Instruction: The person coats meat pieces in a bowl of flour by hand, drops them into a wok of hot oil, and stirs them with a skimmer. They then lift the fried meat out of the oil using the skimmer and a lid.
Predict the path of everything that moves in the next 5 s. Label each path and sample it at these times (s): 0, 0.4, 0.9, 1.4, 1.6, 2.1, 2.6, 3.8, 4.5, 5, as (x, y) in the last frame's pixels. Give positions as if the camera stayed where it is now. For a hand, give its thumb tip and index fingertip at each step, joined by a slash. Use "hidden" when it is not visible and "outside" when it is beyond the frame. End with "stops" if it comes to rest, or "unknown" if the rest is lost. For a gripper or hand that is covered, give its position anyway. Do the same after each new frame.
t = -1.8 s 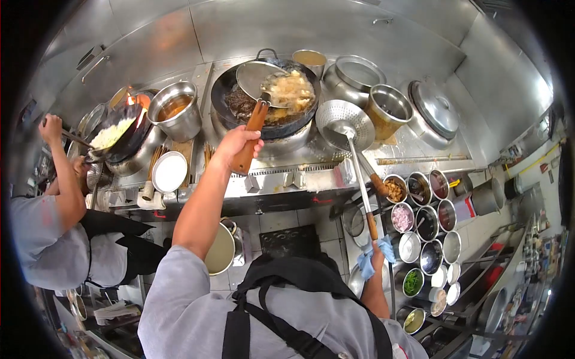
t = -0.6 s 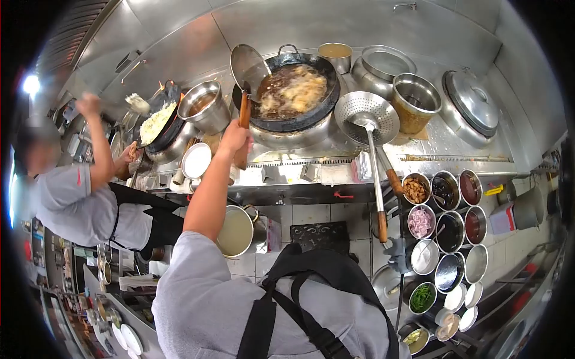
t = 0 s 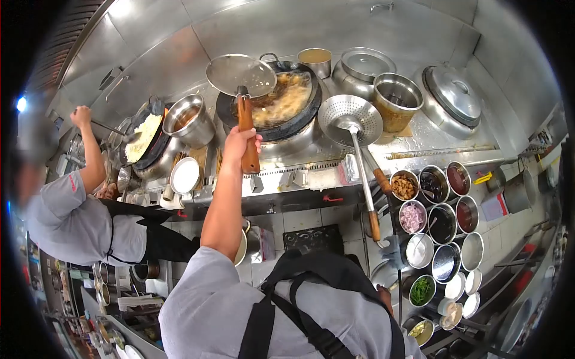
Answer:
mesh skimmer with wooden handle: (242, 91) (319, 70) (409, 93) (352, 62) (332, 47) (226, 77) (240, 114) (252, 102) (208, 97) (253, 105)
battered meat pieces: (284, 101) (284, 101) (284, 101) (284, 101) (284, 101) (284, 101) (267, 105) (288, 103) (277, 104) (283, 102)
left hand: (256, 129)/(252, 127) (309, 117)/(308, 114) (395, 120)/(394, 121) (337, 94)/(335, 88) (324, 97)/(321, 89) (226, 129)/(224, 121) (236, 159)/(236, 154) (246, 167)/(244, 150) (213, 153)/(210, 138) (246, 137)/(248, 134)
right hand: (378, 284)/(377, 283) (377, 286)/(375, 286) (375, 303)/(373, 303) (372, 301)/(370, 300) (375, 295)/(373, 295) (371, 285)/(370, 285) (375, 272)/(373, 274) (372, 270)/(372, 270) (371, 273)/(370, 273) (371, 281)/(369, 281)

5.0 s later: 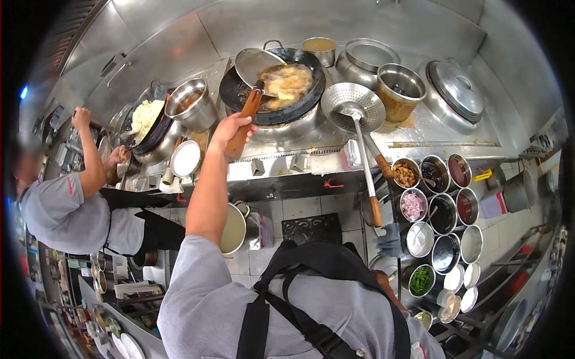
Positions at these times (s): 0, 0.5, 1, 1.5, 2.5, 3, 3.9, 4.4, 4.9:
mesh skimmer with wooden handle: (258, 86) (256, 77) (241, 74) (234, 87) (260, 67) (221, 82) (259, 62) (254, 76) (225, 82)
left hand: (250, 118)/(252, 115) (261, 125)/(260, 120) (244, 125)/(243, 117) (234, 131)/(233, 123) (261, 128)/(259, 114) (223, 134)/(223, 123) (258, 125)/(256, 111) (249, 138)/(248, 123) (225, 140)/(225, 126)
right hand: (370, 270)/(368, 269) (370, 266)/(369, 265) (369, 258)/(367, 258) (365, 276)/(362, 278) (370, 262)/(369, 260) (370, 268)/(369, 266) (370, 258)/(369, 257) (368, 257)/(367, 257) (365, 265)/(364, 263)

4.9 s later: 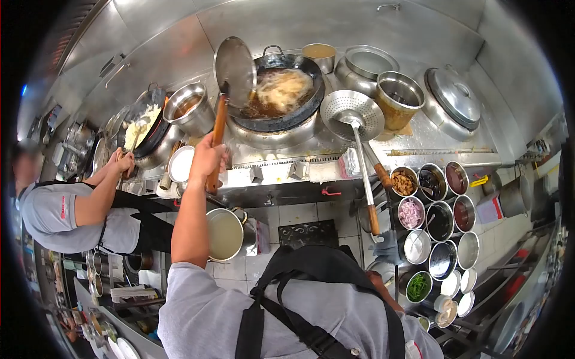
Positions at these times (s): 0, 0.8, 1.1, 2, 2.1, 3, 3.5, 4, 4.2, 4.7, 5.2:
mesh skimmer with wooden handle: (226, 89) (267, 84) (271, 88) (216, 80) (213, 85) (248, 83) (276, 71) (394, 92) (398, 75) (348, 52) (247, 47)
battered meat pieces: (283, 90) (293, 82) (300, 85) (289, 97) (289, 97) (294, 89) stops
left hand: (224, 147)/(225, 134) (261, 115)/(262, 113) (263, 134)/(265, 128) (219, 139)/(218, 126) (217, 140)/(217, 130) (250, 144)/(250, 132) (276, 125)/(278, 120) (396, 112)/(398, 113) (400, 98)/(400, 101) (346, 88)/(345, 79) (247, 88)/(245, 82)
right hand: (362, 272)/(362, 270) (367, 280)/(367, 280) (368, 274)/(367, 272) (365, 267)/(363, 269) (364, 268)/(363, 270) (364, 273)/(363, 273) (371, 273)/(368, 275) (373, 282)/(370, 283) (371, 293)/(368, 294) (366, 289)/(364, 291) (363, 277)/(360, 278)

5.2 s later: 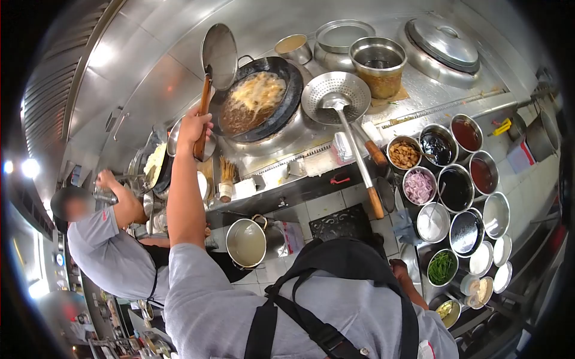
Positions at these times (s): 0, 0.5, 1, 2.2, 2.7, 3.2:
mesh skimmer with wooden handle: (209, 73) (219, 100) (240, 87) (239, 130) stops
left hand: (210, 114)/(209, 109) (220, 134)/(220, 130) (234, 130)/(236, 123) (244, 181)/(236, 169) (278, 216)/(277, 217) (374, 232)/(379, 227)
right hand: (388, 261)/(387, 262) (389, 260)/(389, 260) (386, 263)/(385, 263) (378, 247)/(377, 251) (393, 248)/(400, 249) (389, 228)/(378, 232)

